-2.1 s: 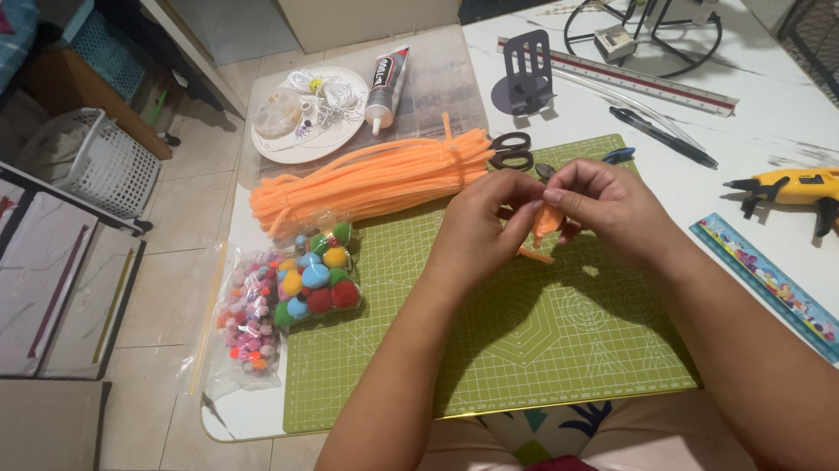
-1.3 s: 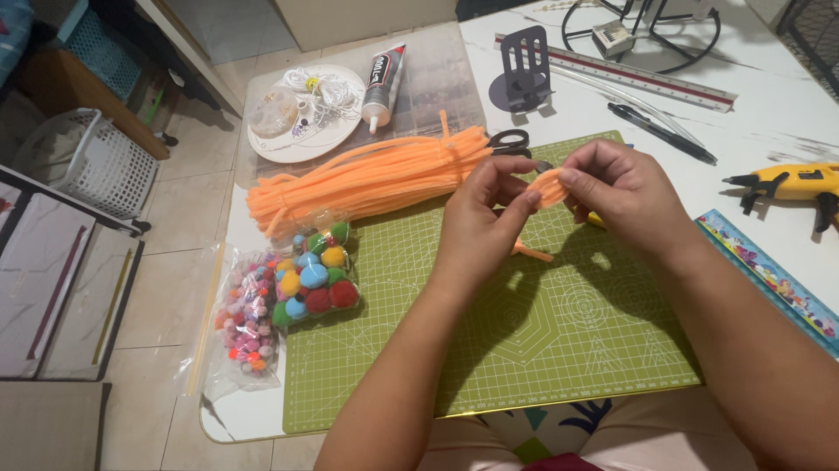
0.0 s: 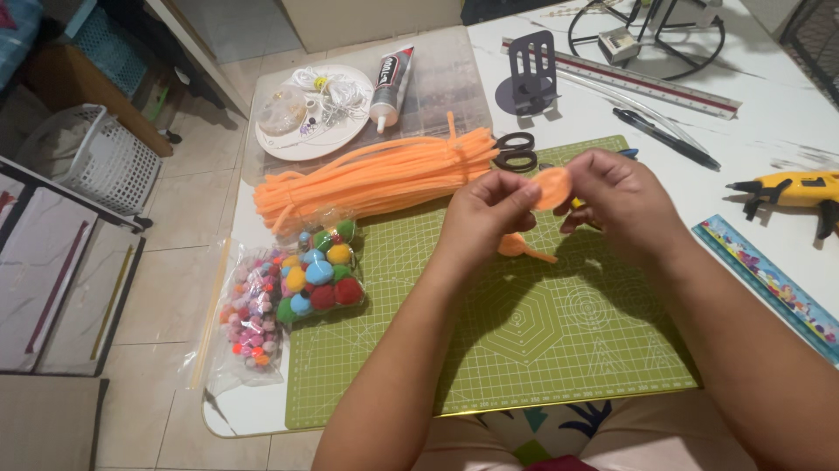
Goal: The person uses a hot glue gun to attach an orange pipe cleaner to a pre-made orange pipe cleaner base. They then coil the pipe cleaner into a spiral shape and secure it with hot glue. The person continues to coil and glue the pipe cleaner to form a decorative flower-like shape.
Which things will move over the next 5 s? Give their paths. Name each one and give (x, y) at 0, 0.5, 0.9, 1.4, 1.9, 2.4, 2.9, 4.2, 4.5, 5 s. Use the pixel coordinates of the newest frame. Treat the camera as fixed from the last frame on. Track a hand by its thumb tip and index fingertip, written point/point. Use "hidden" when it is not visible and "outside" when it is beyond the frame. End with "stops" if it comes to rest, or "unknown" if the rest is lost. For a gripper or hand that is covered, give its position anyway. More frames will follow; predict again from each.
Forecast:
orange pipe cleaner coil with short stem: (552, 187) (542, 185) (534, 181) (517, 178) (511, 181) (516, 189) (521, 193) (575, 284) (589, 285) (518, 186)
left hand: (535, 188)/(533, 190) (512, 172)/(529, 183) (521, 176)/(517, 179) (518, 173)/(515, 164) (531, 191)/(516, 161) (500, 164)/(500, 173) (506, 184)/(513, 173) (568, 298)/(553, 276) (578, 288)/(572, 281) (490, 168)/(500, 166)
right hand: (571, 169)/(557, 180) (564, 182)/(560, 189) (561, 180)/(548, 195) (550, 189)/(537, 216) (536, 205)/(532, 211) (536, 212)/(535, 216) (546, 209)/(541, 213) (578, 160)/(579, 160) (574, 166)/(574, 168) (542, 202)/(537, 207)

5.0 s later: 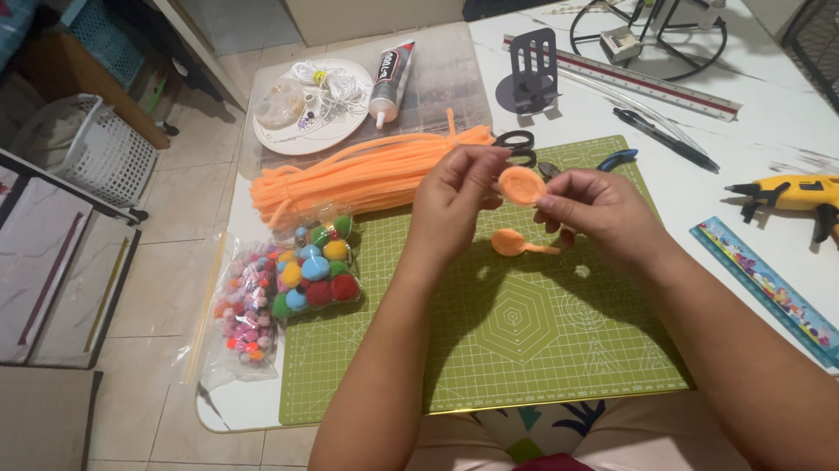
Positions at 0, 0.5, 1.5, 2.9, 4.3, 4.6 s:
orange pipe cleaner coil with short stem: (522, 186) (525, 184) (519, 182) (516, 182) (533, 163) (523, 177)
orange pipe cleaner coil with short stem: (507, 242) (507, 242) (507, 242) (507, 242) (497, 167) (502, 189)
left hand: (494, 167)/(504, 166) (506, 178)/(507, 173) (500, 173)/(498, 157) (506, 180)/(494, 185) (495, 164)/(481, 160) (501, 166)/(501, 146)
right hand: (545, 202)/(540, 208) (560, 183)/(531, 218) (542, 199)/(535, 209) (527, 212)/(534, 208) (543, 188)/(539, 195) (540, 197)/(533, 203)

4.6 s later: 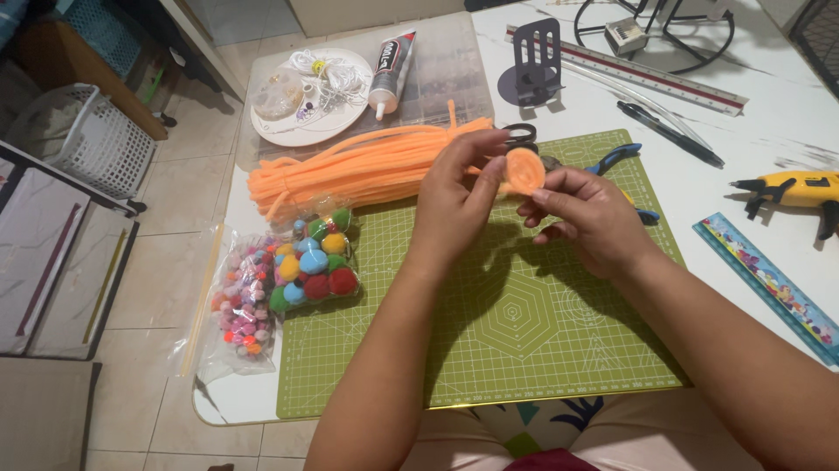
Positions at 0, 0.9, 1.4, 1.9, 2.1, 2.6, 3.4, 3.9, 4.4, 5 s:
orange pipe cleaner coil with short stem: (524, 171) (534, 174) (539, 175) (527, 181) (534, 191) (539, 188) (524, 183) (524, 178) (521, 190) (522, 190)
left hand: (502, 160)/(502, 140) (528, 182)/(527, 168) (535, 183)/(533, 168) (518, 174)/(514, 159) (525, 185)/(521, 172) (530, 183)/(526, 171) (510, 171)/(500, 177) (505, 161)/(514, 161) (525, 170)/(549, 140) (512, 167)/(526, 124)
right hand: (541, 191)/(534, 198) (539, 193)/(547, 181) (546, 191)/(556, 180) (535, 199)/(532, 203) (535, 198)/(536, 202) (545, 184)/(539, 191) (536, 191)/(537, 200) (540, 197)/(536, 203) (537, 208)/(533, 214) (538, 208)/(540, 214)

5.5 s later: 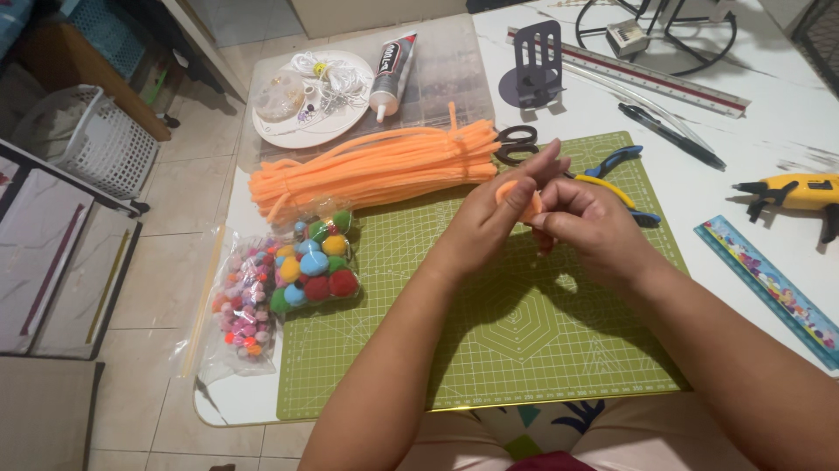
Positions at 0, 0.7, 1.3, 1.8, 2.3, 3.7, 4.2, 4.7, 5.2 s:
orange pipe cleaner coil with short stem: (523, 200) (514, 195) (511, 199) (525, 202) (508, 214) (511, 230) stops
long orange pipe cleaner: hidden hidden hidden hidden hidden outside (534, 183) (470, 295) (409, 394)
left hand: (530, 183)/(554, 147) (525, 177)/(538, 137) (533, 194)/(552, 158) (537, 184)/(548, 137) (406, 152)/(407, 138) (459, 178)/(444, 152) (681, 374)/(700, 357) (567, 464)/(563, 461) (516, 452)/(533, 441)
right hand: (541, 218)/(541, 224) (547, 200)/(538, 216) (535, 212)/(535, 222) (537, 214)/(541, 225) (534, 195)/(544, 172) outside (743, 293)/(706, 301) (615, 451)/(628, 442) (571, 431)/(575, 418)

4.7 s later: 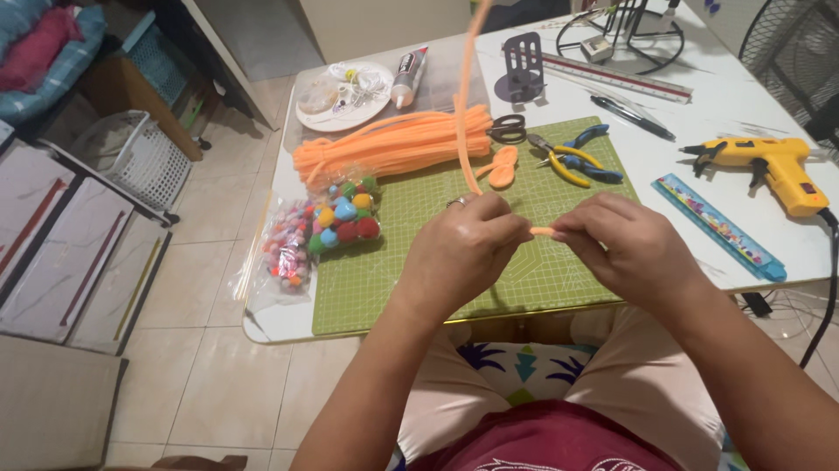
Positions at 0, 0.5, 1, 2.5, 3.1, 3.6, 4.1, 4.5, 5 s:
long orange pipe cleaner: (461, 131) (421, 255) (528, 196) (623, 258) (620, 257) (622, 256) (636, 264) (716, 159) (690, 203)
left hand: (523, 235)/(521, 233) (498, 283)/(509, 272) (525, 223)/(523, 213) (496, 292)/(491, 284) (509, 298)/(491, 290) (508, 300)/(491, 289) (523, 291)/(521, 279) (541, 230)/(533, 226) (533, 224)/(532, 225)
right hand: (556, 238)/(562, 226) (539, 281)/(542, 273) (562, 249)/(549, 213) (550, 299)/(541, 292) (547, 296)/(537, 289) (550, 298)/(547, 290) (552, 295)/(555, 284) (566, 229)/(564, 219) (533, 217)/(539, 212)

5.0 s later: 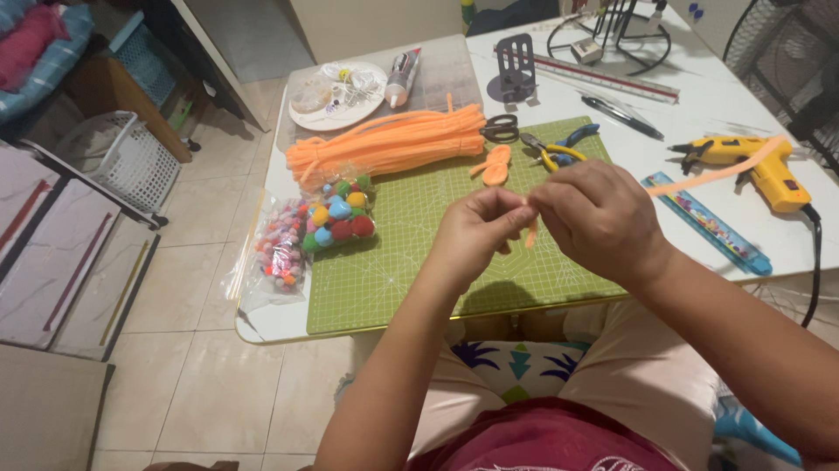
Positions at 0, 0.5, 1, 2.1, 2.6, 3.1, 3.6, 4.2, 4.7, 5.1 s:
long orange pipe cleaner: (682, 184) (480, 182) (441, 187) (448, 187) (448, 190) (449, 194) (449, 189) (396, 166) (504, 188) (547, 161)
left hand: (530, 210)/(528, 212) (495, 230)/(489, 231) (490, 251)/(486, 259) (498, 276)/(485, 275) (496, 288)/(481, 282) (495, 288)/(482, 283) (493, 288)/(481, 283) (524, 186)/(511, 187) (530, 117)/(531, 109) (533, 92)/(535, 71)
right hand: (530, 201)/(537, 194) (518, 246)/(522, 244) (523, 261)/(535, 261) (526, 282)/(526, 275) (527, 288)/(527, 281) (528, 288)/(528, 282) (525, 289)/(530, 282) (532, 187)/(537, 175) (535, 108)/(543, 113) (555, 57)/(560, 54)

